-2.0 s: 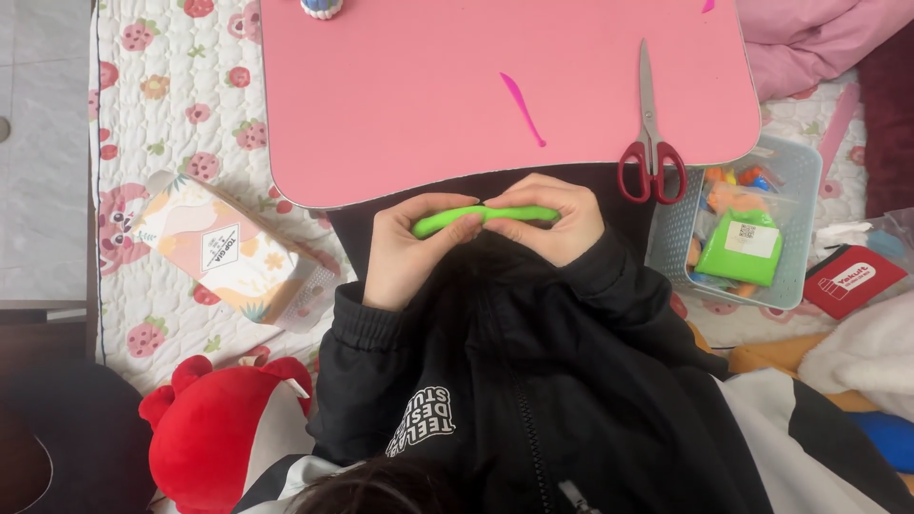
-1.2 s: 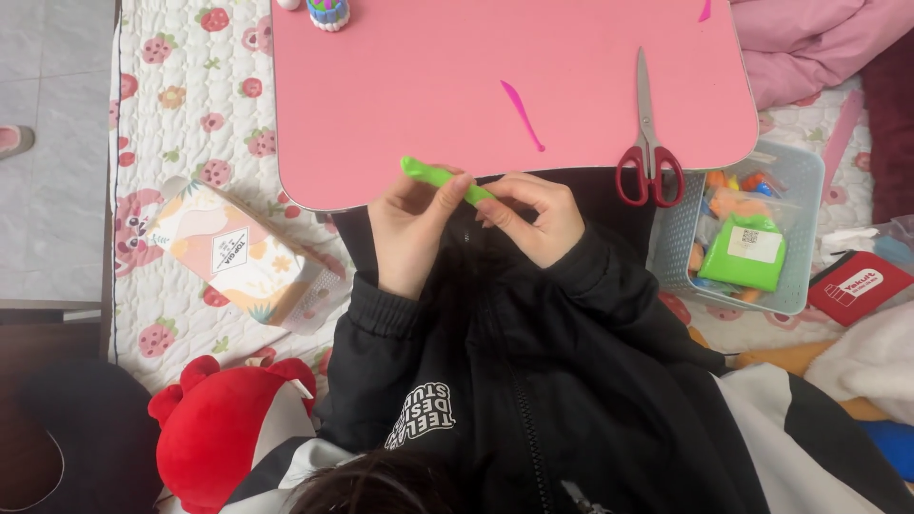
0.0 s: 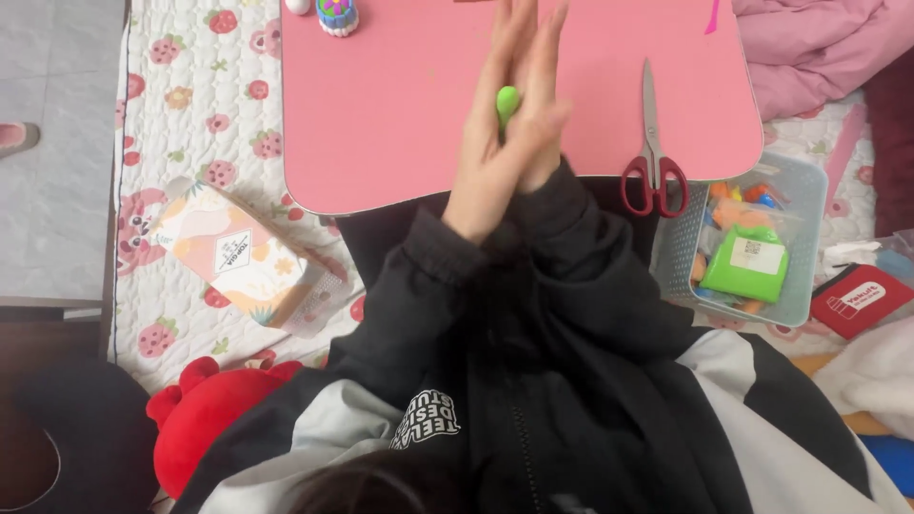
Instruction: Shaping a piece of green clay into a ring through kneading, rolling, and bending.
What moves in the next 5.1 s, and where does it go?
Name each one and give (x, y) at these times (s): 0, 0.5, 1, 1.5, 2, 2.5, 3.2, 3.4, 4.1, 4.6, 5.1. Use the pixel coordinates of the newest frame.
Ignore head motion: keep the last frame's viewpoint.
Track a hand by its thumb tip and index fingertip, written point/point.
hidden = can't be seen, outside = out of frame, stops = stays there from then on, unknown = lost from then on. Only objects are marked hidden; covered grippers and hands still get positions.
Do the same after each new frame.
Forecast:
green clay piece: (507, 103) (409, 106) (398, 174) (390, 147) (427, 170) (430, 172) (449, 163) (443, 154) (470, 151) (520, 170) (500, 150)
left hand: (563, 116)/(523, 15) (334, 106)/(401, 17) (413, 99)/(456, 108) (427, 112)/(464, 93) (420, 103)/(473, 50) (392, 115)/(431, 67) (470, 177)/(472, 111) (383, 125)/(390, 97) (491, 137)/(487, 78) (533, 159)/(543, 79) (536, 145)/(572, 126)
right hand: (538, 92)/(549, 10) (444, 149)/(445, 117) (434, 112)/(453, 32) (419, 132)/(445, 56) (482, 77)/(511, 21) (460, 190)/(460, 171) (498, 157)/(499, 136) (491, 159)/(492, 140) (497, 126)/(496, 71) (575, 125)/(545, 44) (550, 126)/(581, 45)

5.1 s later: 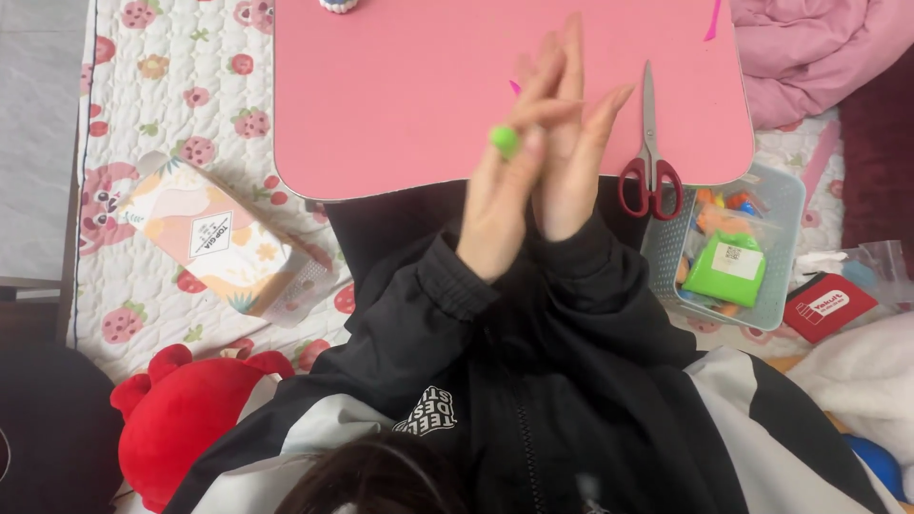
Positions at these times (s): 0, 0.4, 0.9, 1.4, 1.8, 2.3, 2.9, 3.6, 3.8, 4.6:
green clay piece: (504, 140) (433, 134) (450, 149) (476, 140) (512, 178) (518, 208) (516, 196) (502, 171) (505, 172) (494, 171)
left hand: (542, 137)/(579, 118) (369, 99)/(405, 75) (382, 112)/(418, 108) (415, 117)/(409, 95) (467, 146)/(459, 102) (489, 150)/(495, 132) (507, 166)/(507, 146) (479, 155)/(477, 143) (478, 157)/(475, 144) (479, 163)/(458, 125)
right hand: (555, 118)/(591, 36) (472, 222)/(458, 183) (519, 181)/(519, 148) (547, 158)/(550, 136) (568, 149)/(561, 116) (529, 171)/(547, 137) (520, 169)/(531, 145) (485, 205)/(518, 138) (494, 196)/(510, 151) (495, 196)/(505, 163)

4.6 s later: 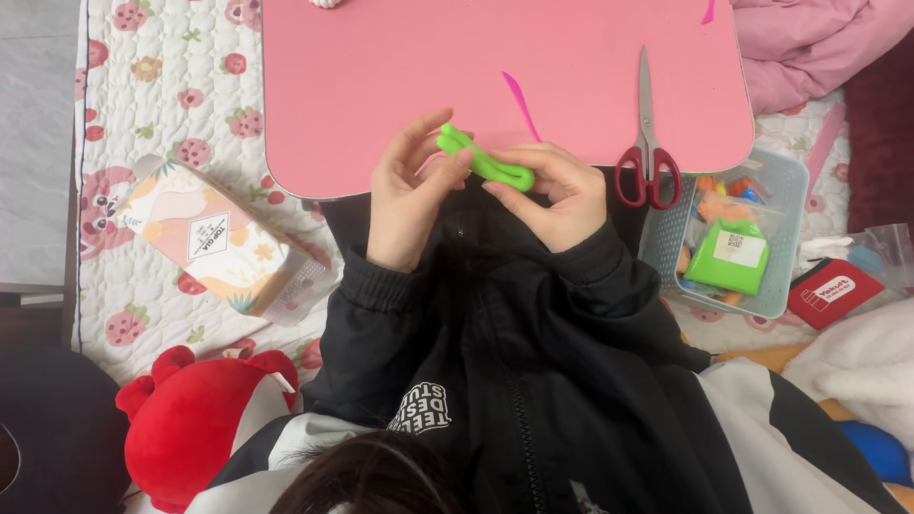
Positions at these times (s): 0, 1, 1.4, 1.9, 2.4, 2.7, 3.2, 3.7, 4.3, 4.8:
green clay piece: (486, 163) (491, 177) (498, 167) (504, 174) (455, 153) (458, 165) (444, 170) (422, 164) (444, 181) (423, 156)
red-handled scissors: (647, 137) (647, 137) (647, 137) (647, 137) (647, 137) (647, 139) (627, 180) (544, 234) (542, 216) (562, 211)
left hand: (469, 156)/(447, 116) (470, 161)/(483, 123) (508, 195)/(499, 142) (514, 194)/(505, 153) (456, 163)/(453, 137) (461, 168)/(457, 138) (426, 160)/(440, 140) (400, 157)/(432, 131) (445, 168)/(453, 164) (420, 161)/(419, 134)
right hand: (488, 189)/(496, 155) (502, 180)/(509, 136) (514, 171)/(517, 128) (527, 165)/(522, 144) (643, 162)/(666, 140) (623, 185)/(652, 157) (621, 233)/(632, 177) (529, 296)/(549, 225) (559, 250)/(567, 190) (561, 258)/(572, 195)

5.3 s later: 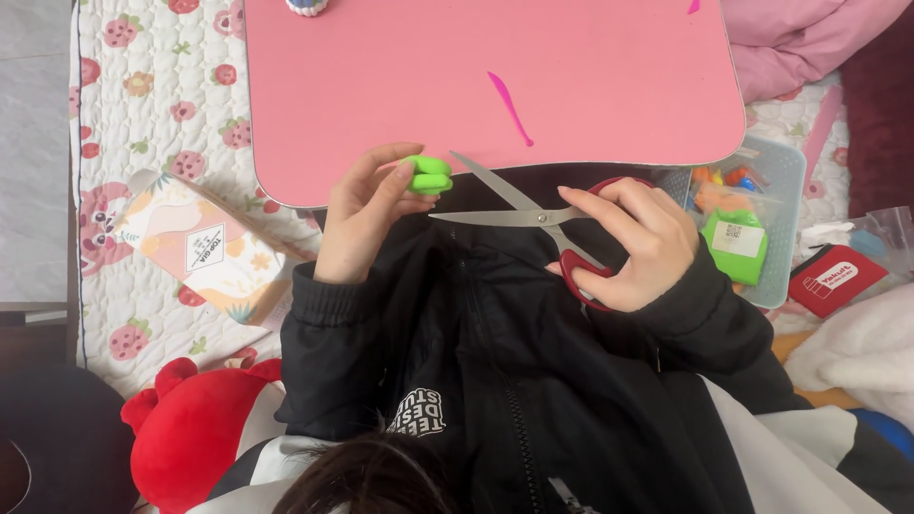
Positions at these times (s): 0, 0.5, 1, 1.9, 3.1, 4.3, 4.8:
green clay piece: (428, 174) (449, 193) (447, 197) (446, 197) (400, 180) (413, 185) (392, 186)
red-handled scissors: (541, 218) (531, 219) (529, 223) (530, 224) (544, 236) (521, 246) (525, 243)
left hand: (404, 167)/(417, 147) (442, 187)/(445, 171) (448, 190)/(449, 174) (435, 182)/(435, 176) (392, 180)/(389, 160) (384, 176)/(407, 155) (411, 191)/(402, 160)
right hand: (562, 255)/(563, 193) (554, 258)/(551, 193) (551, 263)/(548, 196) (561, 254)/(547, 206) (547, 281)/(548, 237) (567, 276)/(525, 267) (561, 268)/(522, 264)

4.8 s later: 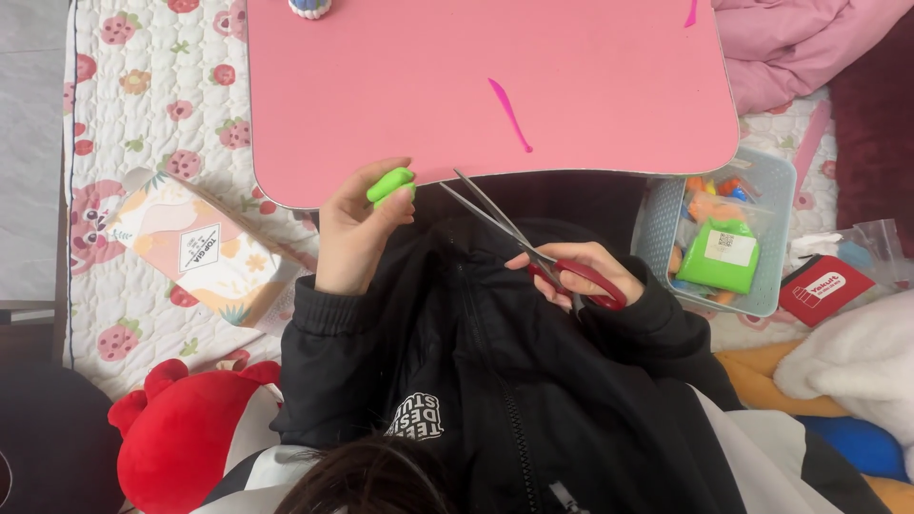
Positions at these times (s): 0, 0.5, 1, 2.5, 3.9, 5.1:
green clay piece: (391, 186) (393, 197) (421, 207) (420, 223) (448, 232) (490, 261)
red-handled scissors: (524, 246) (520, 250) (521, 262) (521, 276) (626, 133) (625, 131)
left hand: (410, 191)/(401, 160) (422, 203)/(410, 176) (452, 231)/(443, 183) (439, 253)/(432, 207) (435, 223)/(463, 212) (481, 250)/(486, 241)
right hand: (557, 271)/(518, 267) (552, 277)/(515, 269) (574, 294)/(525, 281) (555, 313)/(530, 275) (606, 160)/(637, 140) (500, 250)/(497, 240)

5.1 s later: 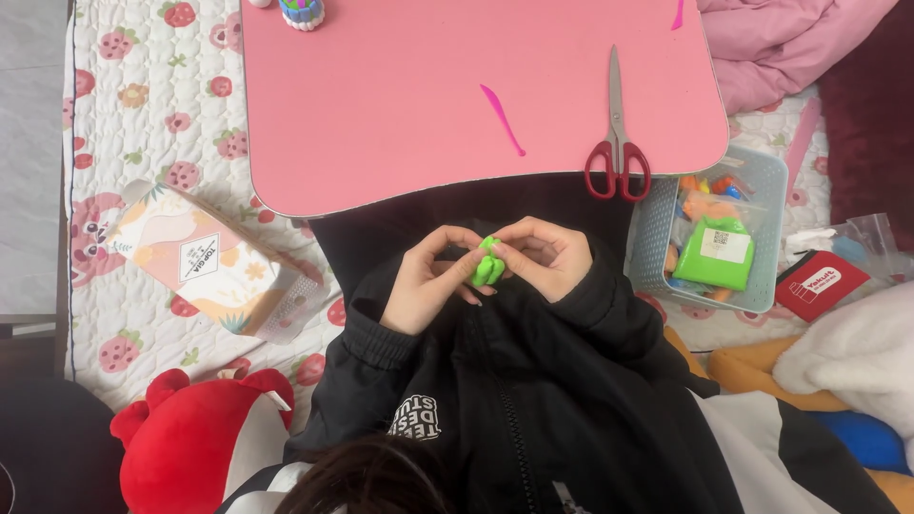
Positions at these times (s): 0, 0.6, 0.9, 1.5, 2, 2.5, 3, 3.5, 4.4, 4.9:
green clay piece: (487, 263) (489, 270) (487, 262) (483, 187) (482, 183) (451, 212) (462, 240) (469, 243) (486, 256) (484, 257)
left hand: (478, 252)/(482, 243) (485, 271)/(482, 249) (489, 271)/(477, 229) (472, 210)/(464, 186) (461, 194)/(449, 176) (444, 185)/(432, 170) (472, 212)/(473, 192) (478, 220)/(473, 200) (484, 230)/(475, 220) (479, 231)/(472, 218)
right hand: (497, 251)/(493, 242) (489, 263)/(491, 236) (492, 256)/(493, 241) (498, 198)/(504, 179) (505, 189)/(507, 175) (477, 213)/(486, 189) (471, 223)/(474, 206) (475, 227)/(480, 211) (487, 232)/(489, 217) (486, 234)/(485, 216)

